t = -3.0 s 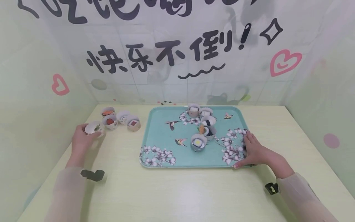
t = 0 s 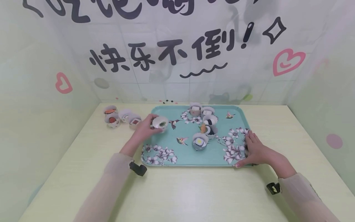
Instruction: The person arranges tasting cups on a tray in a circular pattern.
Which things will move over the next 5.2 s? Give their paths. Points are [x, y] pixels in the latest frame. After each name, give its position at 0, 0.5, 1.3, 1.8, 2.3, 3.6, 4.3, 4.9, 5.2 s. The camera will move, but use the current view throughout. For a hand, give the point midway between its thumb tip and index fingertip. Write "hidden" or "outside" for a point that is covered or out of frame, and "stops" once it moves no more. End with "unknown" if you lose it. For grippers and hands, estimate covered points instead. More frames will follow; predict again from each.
cup with green-topped white sushi: [160, 124] [175, 128] [185, 135] [188, 137] stops
left hand: [155, 123] [170, 127] [181, 133] [182, 136] [179, 134] [148, 122] [128, 118] stops

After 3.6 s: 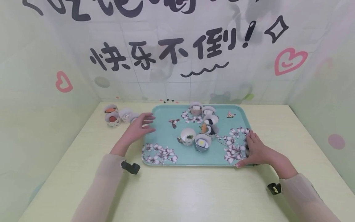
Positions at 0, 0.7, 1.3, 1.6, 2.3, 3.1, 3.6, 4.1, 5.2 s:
cup with red-centered square sushi: [135, 118] [135, 118] [135, 118] [135, 118] [137, 121] [142, 117] [152, 119] [162, 121] [178, 128]
left hand: [149, 121] [128, 117] [127, 119] [127, 119] [129, 119] [135, 116] [145, 116] [155, 118] [173, 126]

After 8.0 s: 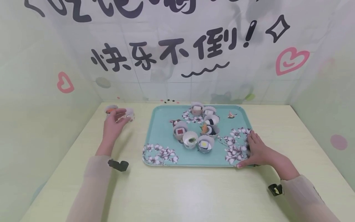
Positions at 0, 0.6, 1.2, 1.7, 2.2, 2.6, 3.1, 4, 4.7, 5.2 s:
cup with red-topped sushi: [114, 120] [114, 120] [114, 120] [113, 120] [113, 120] [112, 120] [113, 118] [119, 113] [133, 109] [147, 109]
left hand: [122, 114] [106, 112] [106, 117] [107, 118] [107, 120] [106, 119] [107, 117] [113, 111] [127, 107] [142, 108]

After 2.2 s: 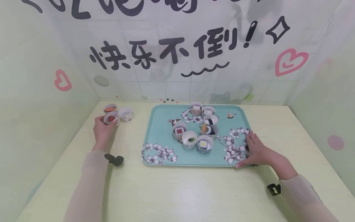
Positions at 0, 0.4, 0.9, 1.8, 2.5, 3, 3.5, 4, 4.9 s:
cup with red-topped sushi: [112, 119] [111, 119] [112, 117] [117, 111] [132, 108] [146, 108] [160, 111] [170, 117] [176, 123]
left hand: [106, 118] [105, 118] [106, 116] [112, 110] [126, 106] [141, 107] [154, 110] [165, 115] [171, 122]

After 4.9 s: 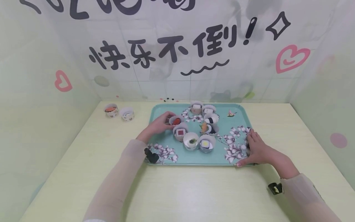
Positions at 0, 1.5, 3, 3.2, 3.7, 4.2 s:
cup with white swirl sushi: [128, 114] [128, 114] [126, 113] [127, 113] [135, 107] [153, 105]
left hand: [171, 121] [149, 111] [120, 111] [121, 110] [130, 105] [149, 102]

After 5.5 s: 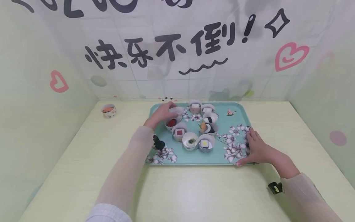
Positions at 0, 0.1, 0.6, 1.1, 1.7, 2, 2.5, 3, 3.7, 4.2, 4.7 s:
cup with orange salmon sushi: [109, 110] [109, 110] [109, 110] [109, 110] [109, 110] [109, 110] [109, 110] [108, 110] [111, 109] [121, 104] [135, 100]
left hand: [172, 110] [172, 111] [170, 111] [160, 106] [133, 101] [120, 103] [104, 104] [102, 107] [106, 106] [116, 100] [130, 97]

